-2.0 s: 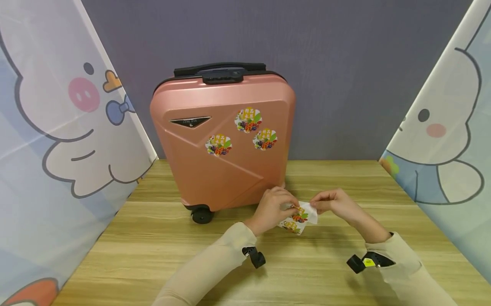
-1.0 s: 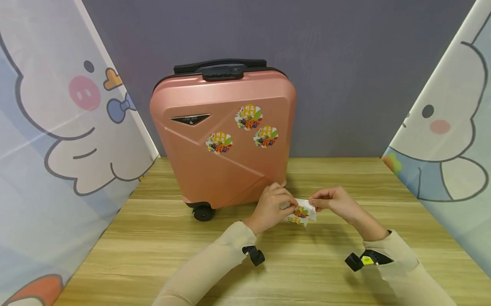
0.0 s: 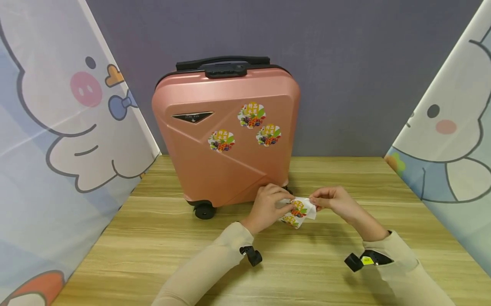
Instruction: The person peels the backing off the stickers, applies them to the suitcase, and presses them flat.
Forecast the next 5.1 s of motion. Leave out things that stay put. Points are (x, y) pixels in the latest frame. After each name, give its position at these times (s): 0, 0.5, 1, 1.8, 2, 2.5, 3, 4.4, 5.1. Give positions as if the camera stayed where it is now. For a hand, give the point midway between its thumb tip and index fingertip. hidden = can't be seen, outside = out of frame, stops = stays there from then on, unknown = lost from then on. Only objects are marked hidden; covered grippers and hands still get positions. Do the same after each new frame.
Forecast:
white sticker backing sheet: (301, 211) (300, 209) (300, 210) (298, 207) (300, 210) (301, 212) (307, 212) (310, 213) (318, 210)
round colorful fruit sticker: (298, 209) (296, 209) (297, 211) (296, 215) (294, 216) (291, 213) (287, 212) (278, 206) (277, 209)
left hand: (297, 207) (296, 208) (295, 210) (291, 215) (291, 214) (286, 211) (280, 209) (270, 203) (269, 204)
right hand: (313, 204) (312, 205) (313, 205) (315, 204) (317, 204) (325, 204) (333, 204) (305, 199) (288, 214)

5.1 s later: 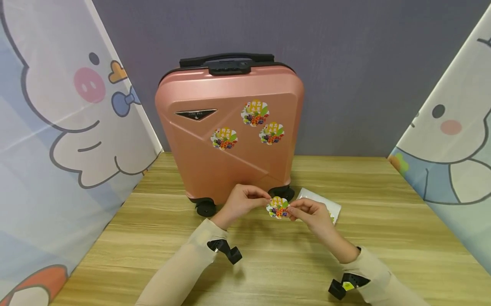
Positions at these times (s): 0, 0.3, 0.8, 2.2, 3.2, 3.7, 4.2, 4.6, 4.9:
round colorful fruit sticker: (278, 207) (277, 206) (275, 196) (262, 172) (228, 175) (212, 175) (199, 172) stops
left hand: (271, 203) (270, 201) (268, 192) (247, 172) (205, 172) (182, 167) (167, 169) stops
right hand: (290, 213) (289, 210) (286, 200) (273, 175) (243, 179) (224, 183) (211, 183) stops

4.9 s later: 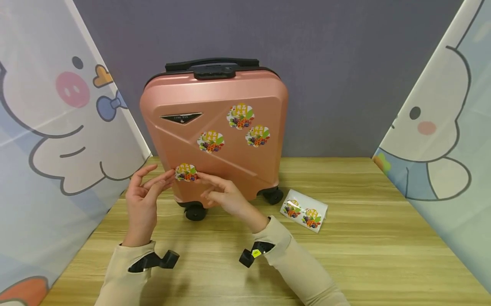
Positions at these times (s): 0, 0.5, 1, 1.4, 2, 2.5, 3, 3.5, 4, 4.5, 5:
left hand: (154, 173) (152, 171) (152, 172) (153, 174) (154, 175) (157, 180) (151, 177) (147, 175) (156, 174) (155, 179) (166, 179)
right hand: (197, 186) (195, 189) (194, 192) (199, 187) (197, 185) (191, 182) (191, 180) (190, 178) (189, 180) (193, 188) (203, 194)

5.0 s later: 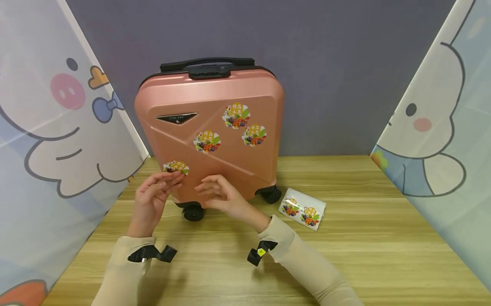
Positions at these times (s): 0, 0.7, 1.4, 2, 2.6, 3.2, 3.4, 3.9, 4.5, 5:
white sticker backing sheet: (302, 209) (302, 209) (302, 209) (302, 209) (298, 209) (297, 215) (294, 215) (288, 220) (292, 216) (293, 216)
round colorful fruit sticker: (290, 207) (290, 207) (290, 207) (290, 207) (288, 206) (286, 212) (284, 211) (279, 216) (284, 213) (283, 213)
left hand: (163, 180) (194, 192) (237, 211) (262, 220) (280, 215) (280, 209) (280, 209) (282, 215) (281, 212) (284, 207)
right hand: (200, 195) (234, 206) (263, 215) (289, 214) (309, 210) (312, 210) (306, 211) (294, 217) stops

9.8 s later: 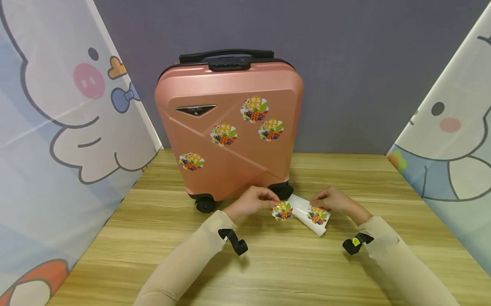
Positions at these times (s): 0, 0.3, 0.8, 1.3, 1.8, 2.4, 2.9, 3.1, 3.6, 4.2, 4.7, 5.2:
round colorful fruit sticker: (282, 211) (282, 211) (282, 210) (279, 205) (278, 201) (275, 201) (273, 200) (272, 200) (268, 199) (258, 195) (251, 190) (243, 187)
left hand: (279, 207) (279, 207) (277, 206) (273, 201) (271, 198) (270, 197) (267, 196) (266, 195) (262, 192) (249, 189) (240, 184) (231, 182)
right hand: (312, 207) (315, 206) (318, 204) (310, 196) (296, 197) (285, 210) (283, 209) (282, 209) (276, 210) (267, 204) (259, 199) (251, 194)

